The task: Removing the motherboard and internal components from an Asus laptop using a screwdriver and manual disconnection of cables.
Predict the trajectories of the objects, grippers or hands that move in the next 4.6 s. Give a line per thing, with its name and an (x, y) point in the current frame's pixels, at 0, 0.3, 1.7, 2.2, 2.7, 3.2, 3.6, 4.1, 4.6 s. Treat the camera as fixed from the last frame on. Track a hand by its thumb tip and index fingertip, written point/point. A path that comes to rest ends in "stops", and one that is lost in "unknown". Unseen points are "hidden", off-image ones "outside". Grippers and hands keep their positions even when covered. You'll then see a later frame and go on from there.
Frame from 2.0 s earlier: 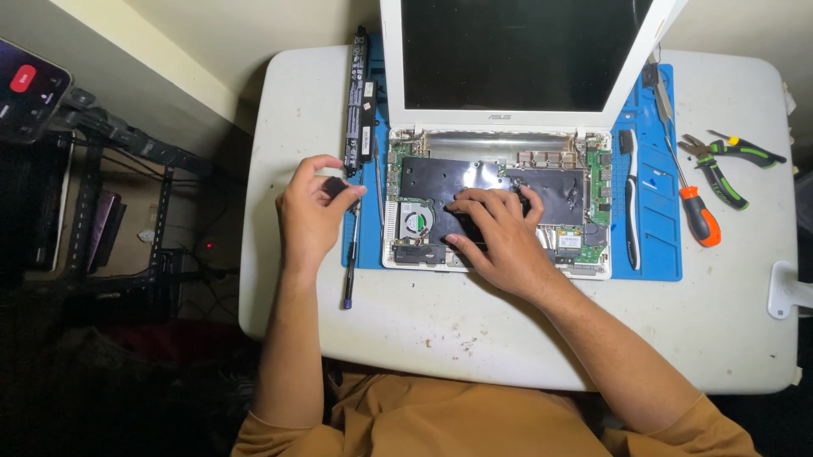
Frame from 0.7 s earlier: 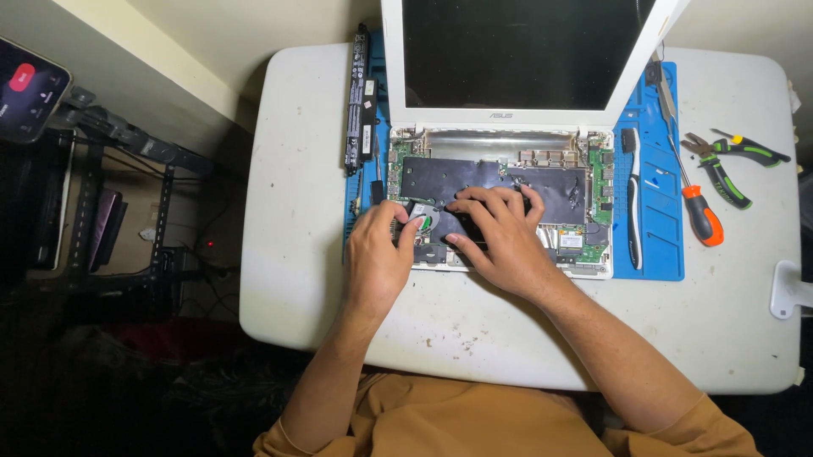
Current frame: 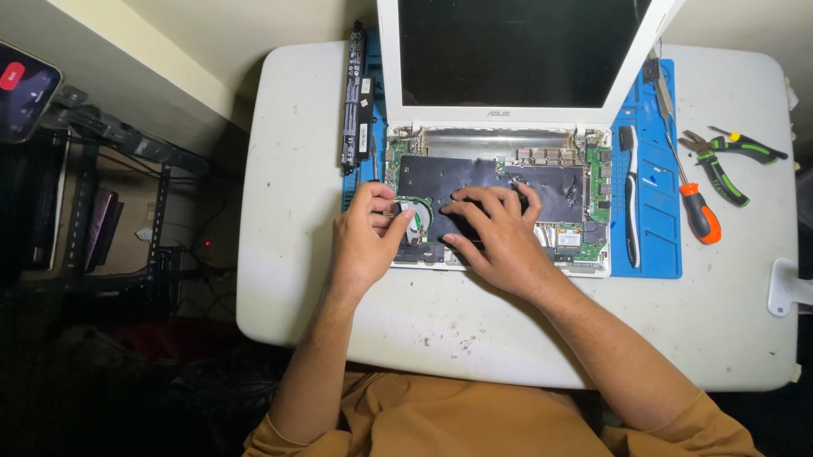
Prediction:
laptop cooling fan: (414, 218) (411, 217) (414, 205) (384, 190) (360, 116) (366, 106) (368, 93) (375, 94) (375, 94)
left hand: (403, 212)/(389, 199) (396, 208)/(403, 195) (404, 198)/(408, 190) (366, 185)/(359, 174) (348, 104)/(345, 94) (350, 95)/(348, 89) (355, 79)/(349, 72) (360, 91)/(351, 77) (397, 210)/(403, 204)
right hand: (446, 237)/(447, 213) (439, 247)/(439, 229) (434, 250)/(430, 223) (439, 251)/(439, 220) stops

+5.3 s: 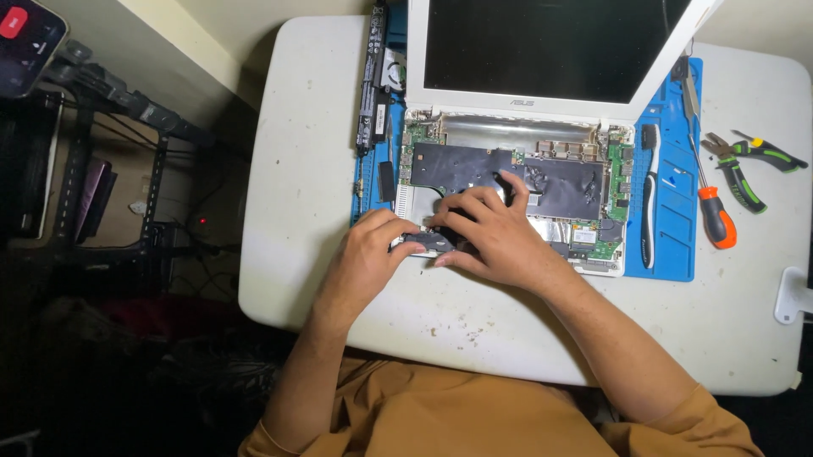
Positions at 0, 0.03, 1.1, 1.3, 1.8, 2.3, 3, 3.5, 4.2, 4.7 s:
black heat sink plate: (485, 182) (486, 182) (479, 178) (484, 179) (483, 189) (504, 160) (716, 140) (701, 133) stops
right hand: (431, 263)/(438, 226) (430, 264)/(438, 226) (432, 264)/(442, 209) (452, 236)/(458, 191) (490, 201)/(510, 155) (527, 170)/(541, 143) (717, 158)/(746, 155) (708, 156)/(811, 132) (504, 244)/(537, 213) (522, 212)/(552, 202)

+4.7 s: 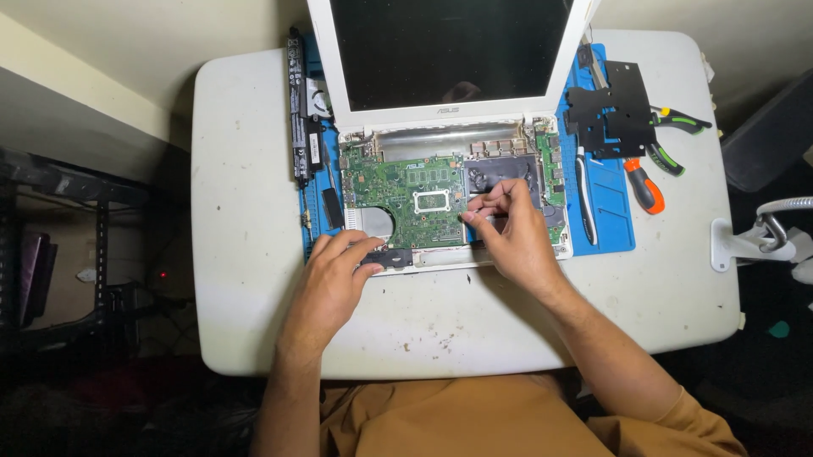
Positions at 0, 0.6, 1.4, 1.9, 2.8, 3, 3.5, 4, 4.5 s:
white ribbon cable with blue ends: (473, 234) (479, 232) (481, 229) (482, 228) (477, 229) (474, 233) (460, 258) (462, 274) (615, 181)
right hand: (465, 215)/(490, 200) (484, 230)/(484, 216) (472, 239)/(489, 207) (471, 240)/(483, 207) (475, 239)/(489, 224) (475, 250)/(492, 227) (460, 265)/(465, 239) (469, 270)/(468, 270) (620, 193)/(614, 179)

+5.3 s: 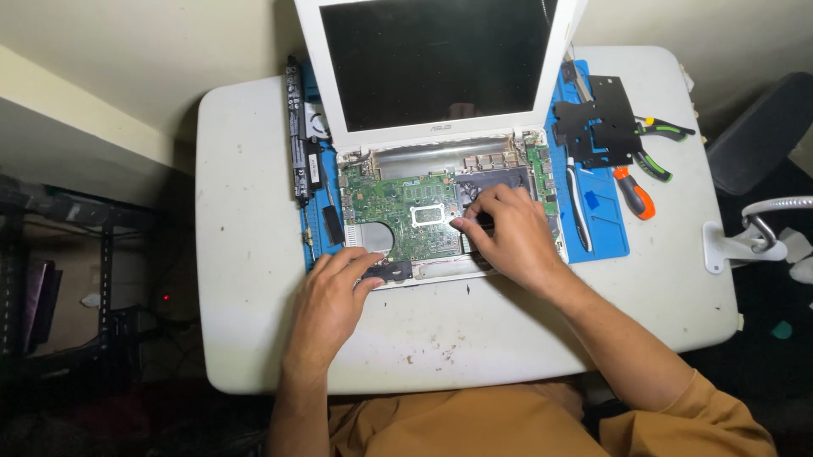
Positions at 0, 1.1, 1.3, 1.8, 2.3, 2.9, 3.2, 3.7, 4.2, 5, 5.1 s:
green motherboard: (404, 213) (401, 212) (402, 213) (401, 215) (406, 205) (416, 202) (413, 215) (341, 202) (213, 216) (224, 202) (224, 201)
left hand: (379, 282)/(382, 259) (376, 281)/(373, 258) (375, 281)/(369, 258) (372, 286)/(364, 264) (374, 284)/(365, 251) (377, 265)/(322, 204) (351, 208)/(347, 185) (275, 227)/(268, 223) (203, 261)/(191, 280) (227, 237)/(200, 252) (235, 243)/(195, 251)
right hand: (460, 224)/(471, 222) (452, 224)/(462, 227) (449, 222)/(457, 209) (454, 221)/(457, 215) (458, 206)/(454, 196) (477, 197)/(473, 186) (477, 203)/(473, 188) (465, 205)/(456, 196) (441, 227)/(438, 217) stops

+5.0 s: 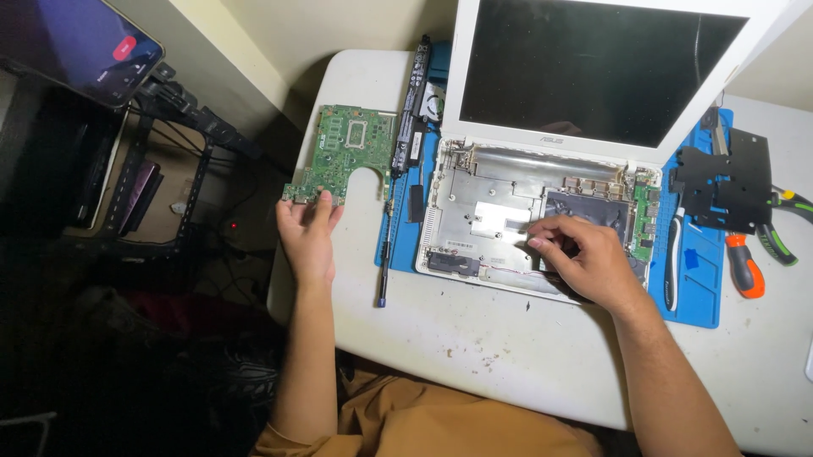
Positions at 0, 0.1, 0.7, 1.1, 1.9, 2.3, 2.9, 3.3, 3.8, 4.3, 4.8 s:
green motherboard: (344, 155) (346, 153) (369, 157) (399, 141) stops
slim blue-capped precision screwdriver: (386, 249) (386, 249) (386, 249) (386, 249) (387, 248) (398, 188) (428, 121) (432, 119) (434, 116) (433, 114) (459, 115)
left hand: (325, 188)/(297, 194) (329, 195)/(293, 192) (348, 210)/(295, 196) (404, 254)/(374, 248) (372, 275)/(370, 269) (401, 177)/(408, 183) (432, 113)/(440, 122) (437, 110)/(447, 122) (436, 106)/(446, 119) (433, 100)/(445, 114) (462, 108)/(471, 101)
right hand: (531, 238)/(533, 229) (532, 238)/(531, 229) (532, 246)/(533, 235) (519, 266)/(528, 239) (511, 293)/(513, 248) (505, 288)/(515, 242) stops

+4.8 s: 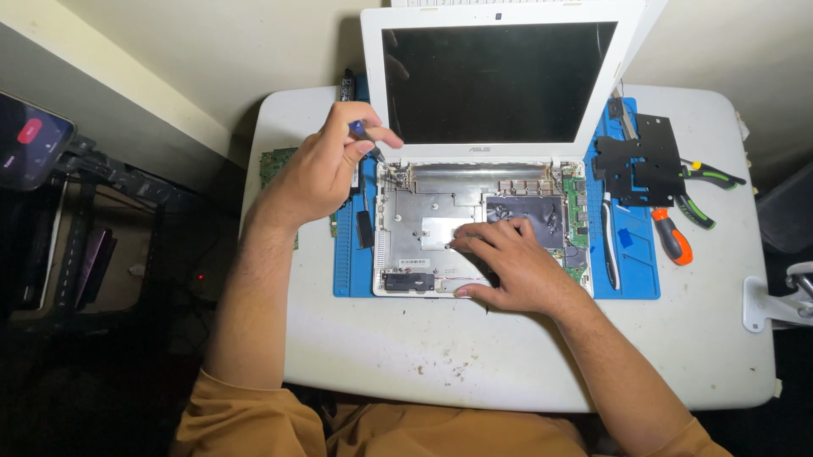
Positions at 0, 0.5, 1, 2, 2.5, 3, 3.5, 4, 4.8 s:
slim blue-capped precision screwdriver: (370, 145) hidden hidden hidden hidden hidden hidden hidden (421, 199)
left hand: (364, 140)/(372, 132) (371, 130)/(385, 148) (395, 144)/(379, 163) (389, 133)/(368, 150) (375, 134)/(395, 140) (379, 131)/(399, 135) (380, 127)/(378, 152) (374, 134)/(376, 156) (411, 193)/(387, 181)
right hand: (452, 295)/(455, 246) (458, 296)/(454, 245) (459, 297)/(455, 247) (457, 296)/(453, 246) (457, 296)/(453, 246) (458, 297)/(453, 246) (458, 297)/(455, 247) (461, 296)/(456, 246) (476, 245)/(474, 216)

